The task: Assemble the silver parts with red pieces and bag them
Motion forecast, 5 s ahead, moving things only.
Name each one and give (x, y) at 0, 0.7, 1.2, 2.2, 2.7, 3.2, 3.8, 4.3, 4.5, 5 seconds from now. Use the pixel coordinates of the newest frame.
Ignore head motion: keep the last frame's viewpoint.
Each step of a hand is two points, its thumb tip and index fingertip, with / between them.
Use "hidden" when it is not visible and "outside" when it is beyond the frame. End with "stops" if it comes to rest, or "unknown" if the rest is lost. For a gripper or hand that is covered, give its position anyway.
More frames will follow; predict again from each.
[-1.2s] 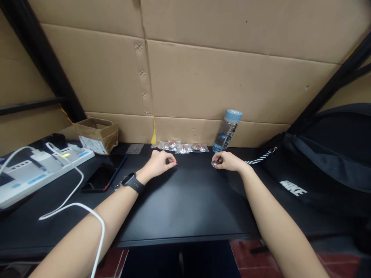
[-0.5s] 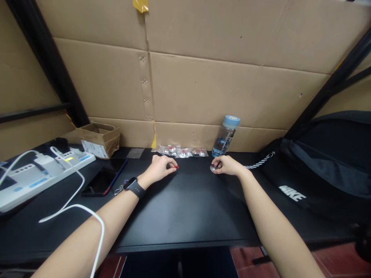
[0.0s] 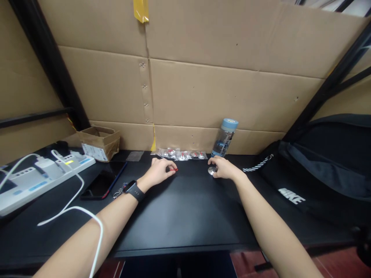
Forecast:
silver metal disc: (212, 170) (203, 176) (203, 178) (202, 173) (188, 164) (187, 164) (187, 166) (186, 166) stops
small red piece: (176, 170) (177, 173) (178, 172) (180, 169) (185, 164) (185, 166) (184, 166) (184, 166) (183, 166) (181, 166)
left hand: (176, 171)/(176, 170) (177, 172)/(178, 173) (179, 173)/(180, 171) (182, 171)/(183, 170) (185, 164)/(185, 164) (186, 166)/(186, 167) (185, 166)/(187, 166) (184, 167)/(185, 167) (183, 167)/(185, 168) (188, 175)/(188, 160)
right hand: (215, 175)/(209, 165) (205, 180)/(201, 176) (209, 185)/(201, 175) (206, 181)/(197, 171) (187, 174)/(187, 158) (187, 175)/(186, 158) (185, 175)/(187, 159) (185, 174)/(187, 160) (185, 175)/(186, 161) (186, 172)/(188, 164)

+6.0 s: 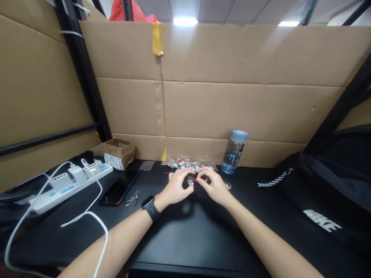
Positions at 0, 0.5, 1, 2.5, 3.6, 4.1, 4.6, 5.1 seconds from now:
silver metal disc: (191, 181) (193, 185) (197, 188) (199, 184) (199, 184) hidden hidden hidden
silver metal disc: (228, 185) (228, 185) hidden (225, 184) (199, 176) (196, 177) stops
small red piece: (167, 173) (167, 173) (167, 173) (184, 175) (189, 174) (192, 178) stops
left hand: (192, 186)/(196, 176) (195, 183)/(197, 185) (197, 185)/(198, 188) (187, 176)/(187, 175) (192, 176)/(192, 177) (194, 178)/(194, 178) stops
right hand: (198, 178)/(198, 181) (200, 181)/(199, 182) (202, 184)/(203, 185) (227, 189)/(223, 181) (198, 186)/(198, 171) (194, 189)/(196, 172) (193, 190)/(195, 173) (194, 188)/(198, 175)

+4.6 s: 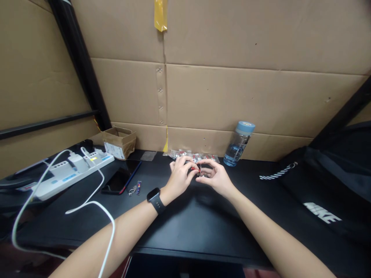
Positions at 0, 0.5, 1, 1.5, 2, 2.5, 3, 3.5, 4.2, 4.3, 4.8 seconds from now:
silver metal disc: (200, 170) (199, 169) (199, 170) (199, 169) (197, 171) (200, 174) (197, 177) (197, 176) stops
left hand: (197, 170)/(198, 170) (198, 170)/(198, 171) (197, 170)/(197, 171) (200, 179)/(200, 164) (201, 178)/(198, 164) (192, 171)/(196, 168) (200, 175)/(198, 173) (198, 176)/(197, 176) (191, 174)/(190, 175) stops
right hand: (197, 181)/(199, 165) (198, 179)/(202, 167) (198, 178)/(202, 169) (198, 173)/(201, 171) (200, 171)/(198, 171) (202, 168)/(201, 172) (200, 172)/(198, 175) (200, 173)/(198, 174) (202, 175)/(200, 174) (202, 174)/(200, 173) (201, 171)/(199, 173)

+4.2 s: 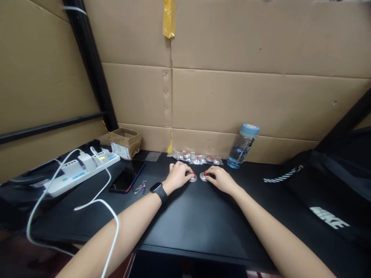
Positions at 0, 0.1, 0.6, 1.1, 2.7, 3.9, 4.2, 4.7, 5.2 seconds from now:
silver metal disc: (192, 178) (193, 178) (194, 178) (198, 172) (204, 172) (204, 183) (205, 183) (200, 183) (197, 184)
small red piece: (192, 175) (192, 174) (193, 175) (195, 171) (201, 171) (201, 178) (201, 180) (198, 180) (197, 180)
silver metal disc: (203, 177) (204, 176) (202, 176) (202, 172) (205, 172) (206, 183) (206, 183) (201, 184) (199, 185)
small red piece: (206, 175) (206, 173) (205, 173) (205, 171) (209, 173) (209, 183) (209, 183) hidden hidden
small clear plastic bag: (153, 157) (153, 157) (153, 157) (153, 157) (157, 158) (197, 183) stops
left hand: (194, 175)/(193, 176) (194, 175)/(193, 176) (195, 174)/(194, 176) (196, 171)/(197, 173) (164, 169)/(166, 160) (197, 190)/(201, 177) stops
right hand: (206, 176)/(204, 175) (206, 175)/(204, 175) (205, 173)/(203, 174) (203, 171)/(203, 172) (204, 179)/(204, 168) (208, 187)/(205, 181) (205, 188)/(202, 181) (205, 186)/(201, 182) (201, 186)/(201, 182)

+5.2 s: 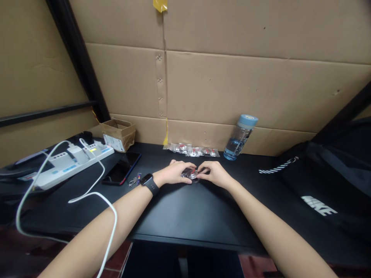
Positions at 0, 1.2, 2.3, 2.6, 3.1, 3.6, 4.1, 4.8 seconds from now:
silver metal disc: (193, 175) (192, 164) (195, 163) (195, 164) (194, 164) (194, 164) (196, 168) (196, 164)
silver metal disc: (194, 176) (193, 165) (197, 163) (195, 165) (196, 164) (195, 164) (197, 168) (197, 164)
small clear plastic bag: (191, 175) (192, 164) (197, 169) (196, 170) (195, 164) (195, 164) (197, 168) (196, 164)
left hand: (192, 182)/(197, 168) (188, 165)/(186, 170) (188, 169)/(191, 169) (191, 174)/(192, 169) (189, 167)/(189, 169) (189, 162)/(186, 169) (192, 165)/(192, 166) unknown
right hand: (196, 177)/(197, 173) (194, 171)/(198, 171) (204, 165)/(203, 164) (203, 172)/(201, 167) (202, 165)/(202, 169) (201, 162)/(204, 167) (201, 172)/(193, 167) (194, 172)/(196, 159)

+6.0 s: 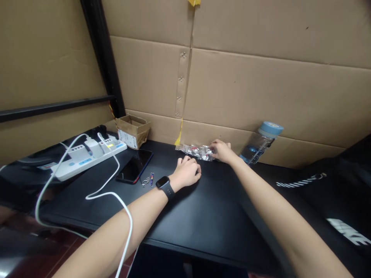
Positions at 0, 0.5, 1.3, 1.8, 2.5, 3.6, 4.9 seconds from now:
silver metal disc: (213, 153) (224, 158) (224, 158) (224, 158) (224, 158) (224, 158) hidden
silver metal disc: (214, 153) (225, 158) (225, 158) (225, 158) (225, 158) (225, 158) hidden
small clear plastic bag: (214, 153) (225, 158) (225, 158) (225, 158) (225, 158) (225, 158) (209, 154)
clear water bottle with blue lid: (260, 144) (260, 144) (260, 144) (264, 148) (271, 149) stops
left hand: (201, 174)/(199, 175) (199, 173)/(197, 166) unknown
right hand: (211, 154)/(208, 149) (220, 170)/(221, 161) (229, 179)/(229, 169) (232, 173)/(237, 163) (234, 175)/(237, 167) (235, 176)/(237, 168) (211, 155)/(208, 151)

